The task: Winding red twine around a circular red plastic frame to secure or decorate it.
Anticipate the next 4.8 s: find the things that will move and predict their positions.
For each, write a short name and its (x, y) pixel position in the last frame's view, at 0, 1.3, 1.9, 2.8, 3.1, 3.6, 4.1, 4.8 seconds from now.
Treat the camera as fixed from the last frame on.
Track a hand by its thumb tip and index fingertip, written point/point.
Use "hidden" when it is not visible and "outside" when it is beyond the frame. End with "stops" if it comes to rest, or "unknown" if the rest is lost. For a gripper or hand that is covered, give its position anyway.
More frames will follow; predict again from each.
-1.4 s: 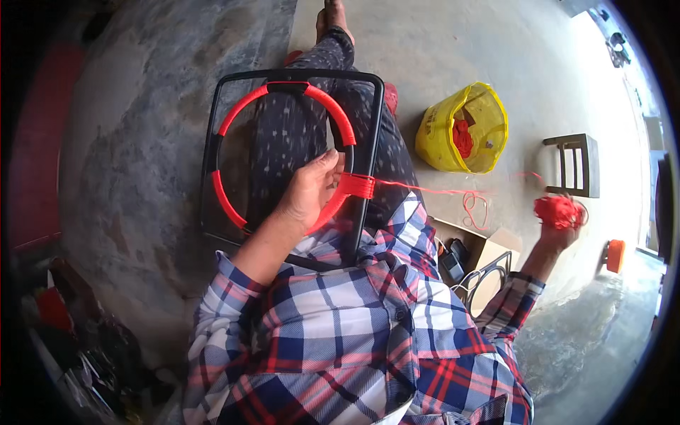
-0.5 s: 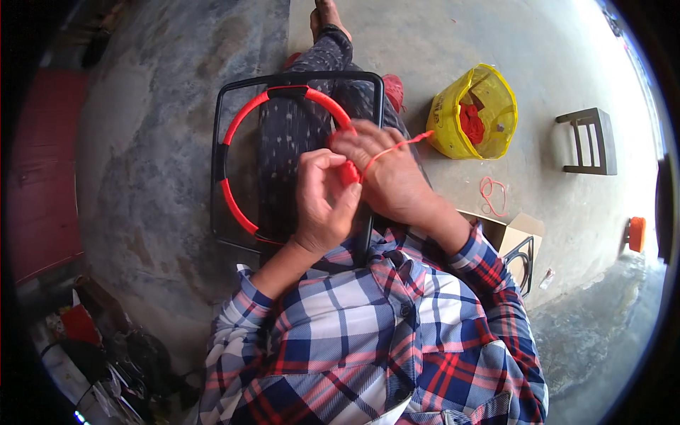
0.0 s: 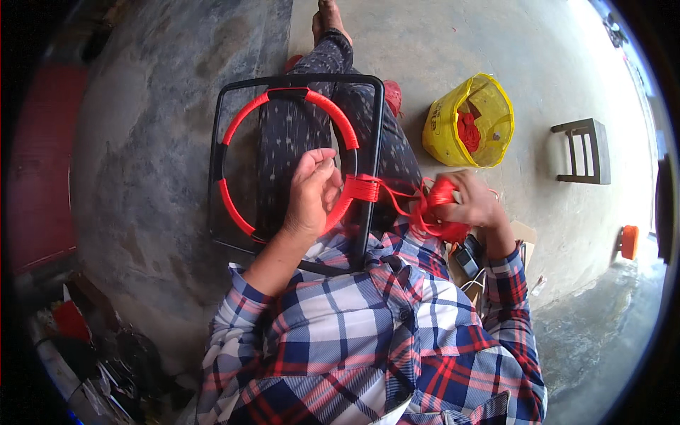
bundle of red twine: (440, 208) (437, 199) (400, 213) (467, 162) (336, 166) (328, 139) (551, 231) (427, 218)
left hand: (327, 160)/(334, 153) (346, 168)/(358, 172) (348, 181)/(352, 184) (340, 175)/(354, 175) (332, 172)/(335, 144) (350, 186)/(364, 166) (346, 170)/(359, 156) (360, 186)/(357, 183)
right hand: (441, 207)/(441, 190) (440, 168)/(434, 173) (393, 216)/(393, 192) (463, 149)/(469, 127) (358, 169)/(346, 142) (373, 193)/(376, 164) (566, 203)/(547, 183) (419, 207)/(420, 190)

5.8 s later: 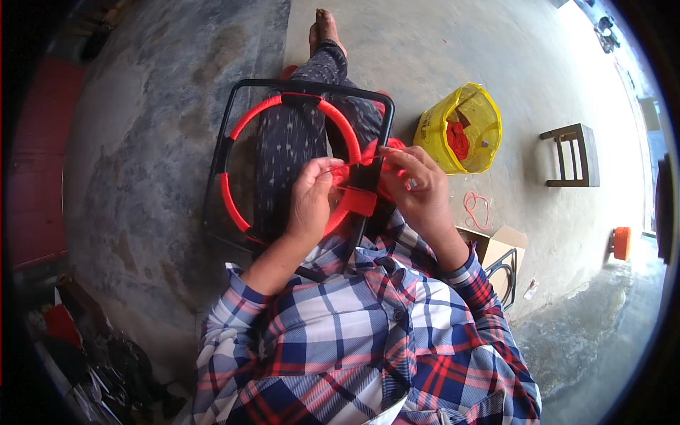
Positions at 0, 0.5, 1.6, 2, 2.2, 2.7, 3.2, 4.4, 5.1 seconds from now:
bundle of red twine: (370, 161) (397, 165) (441, 222) (481, 207) (435, 215) (424, 307) (354, 150) (406, 177) (414, 182)
left hand: (331, 171)/(343, 163) (334, 175)/(342, 177) (344, 172)/(365, 160) (333, 178)/(358, 166) (329, 180)/(352, 166) (325, 177)/(350, 166) (328, 179)/(330, 149) (343, 179)/(356, 165) (355, 181)/(365, 168)
right hand: (383, 180)/(384, 149) (445, 166)/(429, 137) (426, 223)/(429, 229) (472, 185)/(471, 183) (420, 218)/(416, 186) (407, 252)/(401, 208) (362, 164)/(368, 137) (444, 162)/(425, 145) (444, 158)/(409, 148)

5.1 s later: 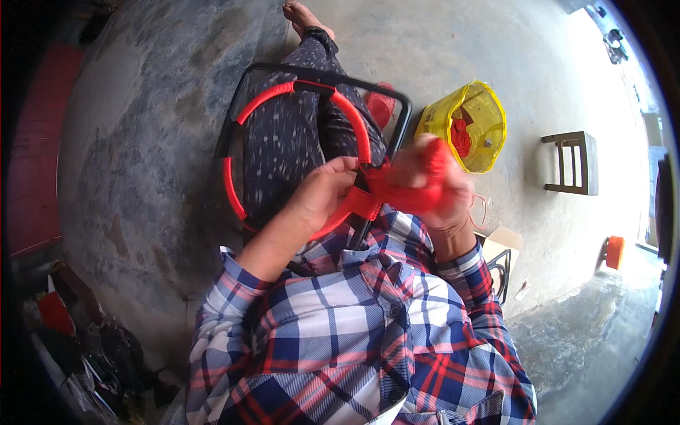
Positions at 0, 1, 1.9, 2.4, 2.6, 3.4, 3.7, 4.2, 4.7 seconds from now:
black square frame with red-wrapped ring: (297, 161) (293, 162) (280, 167) stops
bundle of red twine: (414, 183) (405, 194) (467, 188) (384, 195) (342, 150) (510, 190) (441, 191) (424, 208) (423, 145)
left hand: (352, 176)/(363, 163) (354, 187)/(358, 177) (321, 156)/(343, 154) (330, 160)/(341, 155) (323, 159)/(320, 149) (317, 148)/(329, 145) (327, 165)/(349, 149) (327, 172)/(346, 163) (325, 168)/(346, 161)
right hand: (447, 160)/(411, 147) (386, 206)/(395, 188) (478, 197)/(476, 171) (380, 162)/(378, 127) (351, 168)/(354, 121) (543, 168)/(523, 163) (446, 164)/(438, 156) (409, 207)/(416, 205) (413, 151)/(424, 125)

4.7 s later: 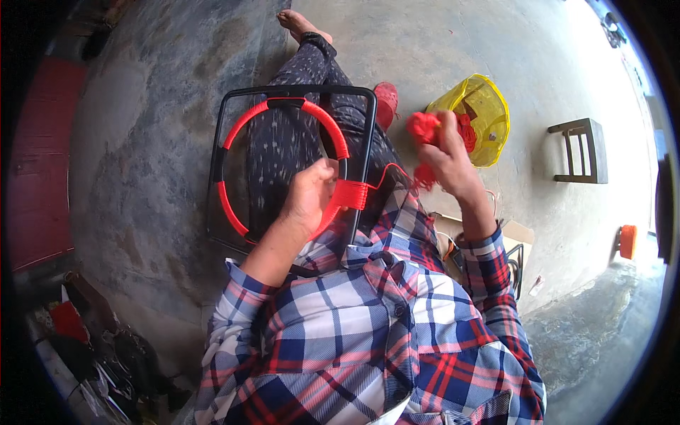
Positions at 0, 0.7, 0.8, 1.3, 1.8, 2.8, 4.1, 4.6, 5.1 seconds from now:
bundle of red twine: (425, 143) (323, 141) (323, 143) (347, 154) (376, 153) (426, 184) (417, 235) (348, 153) (401, 169)
left hand: (328, 171)/(348, 164) (345, 184)/(351, 156) (344, 185)/(353, 162) (334, 172)/(350, 157) (340, 174)/(354, 164) (340, 174)/(350, 163) (327, 157)/(343, 158) (321, 162)/(330, 153) (305, 162)/(318, 160)
right hand: (414, 150)/(424, 123) (362, 190)/(364, 167) (367, 187)/(369, 166) (379, 180)/(375, 160) (395, 140)/(380, 140) (430, 162)/(426, 147) (418, 242)/(399, 216) (383, 162)/(383, 133) (434, 163)/(421, 128)

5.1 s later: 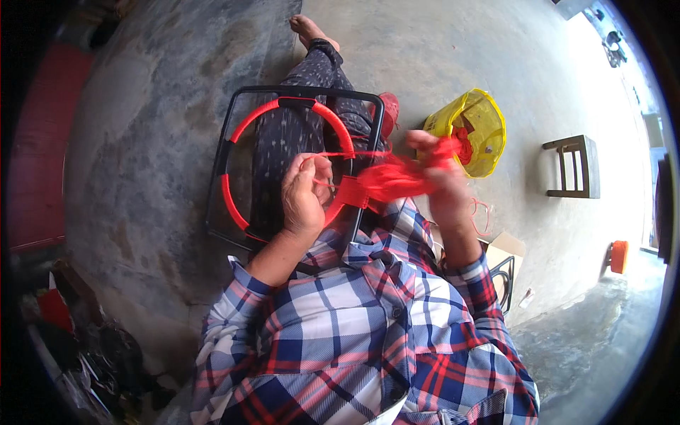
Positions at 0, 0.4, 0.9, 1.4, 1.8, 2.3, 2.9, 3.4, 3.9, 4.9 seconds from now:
bundle of red twine: (404, 174) (488, 188) (462, 199) (436, 197) (463, 224) (439, 200) (359, 166) (321, 143) (497, 216) (414, 226)
left hand: (311, 162)/(323, 161) (329, 152)/(351, 153) (327, 167)/(350, 162) (327, 168)/(349, 159) (338, 168)/(356, 163) (333, 166)/(352, 163) (330, 176)/(331, 155) (346, 185)/(353, 168) (342, 173)/(353, 156) (370, 179)/(352, 158)
right hand: (436, 170)/(425, 136) (501, 166)/(494, 160) (454, 178)/(453, 177) (430, 180)/(431, 182) (468, 203)/(469, 204) (434, 189)/(437, 181) (390, 155)/(395, 134) (360, 188)/(358, 167) (525, 207)/(509, 185) (421, 238)/(402, 221)

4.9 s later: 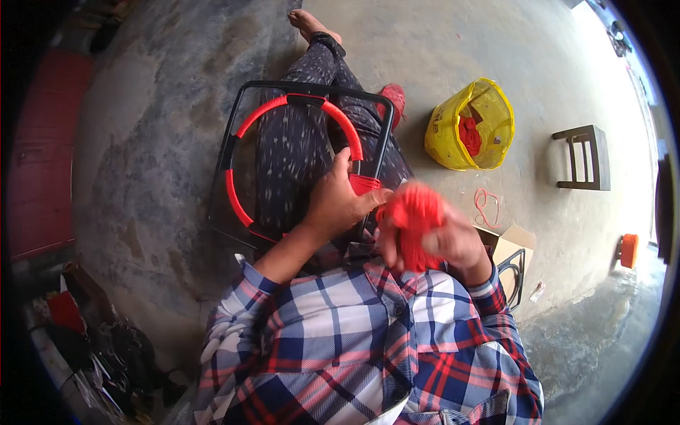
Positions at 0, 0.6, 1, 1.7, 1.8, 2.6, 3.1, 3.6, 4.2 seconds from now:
black square frame with red-wrapped ring: (295, 169) (297, 171) (296, 170) (299, 167) (300, 166) (290, 165) (276, 174) (287, 152) (284, 169)
bundle of red twine: (414, 223) (383, 186) (343, 148) (425, 194) (408, 201) (412, 186) (389, 186) (398, 147) (394, 165)
left hand: (373, 175)/(354, 154) (335, 154)/(350, 151) (352, 175)/(362, 164) (347, 170)/(371, 157) (347, 170)/(372, 160) (360, 178)/(361, 179) (332, 176)/(342, 170) (337, 173)/(352, 156) (340, 198)/(358, 187)
right hand: (421, 235)/(401, 219) (389, 169)/(384, 151) (362, 184)/(358, 157) (423, 186)/(414, 172) (400, 193)/(394, 183) (404, 165)/(410, 171) (367, 166)/(374, 175) (373, 146)/(373, 147) (368, 167)/(366, 165)

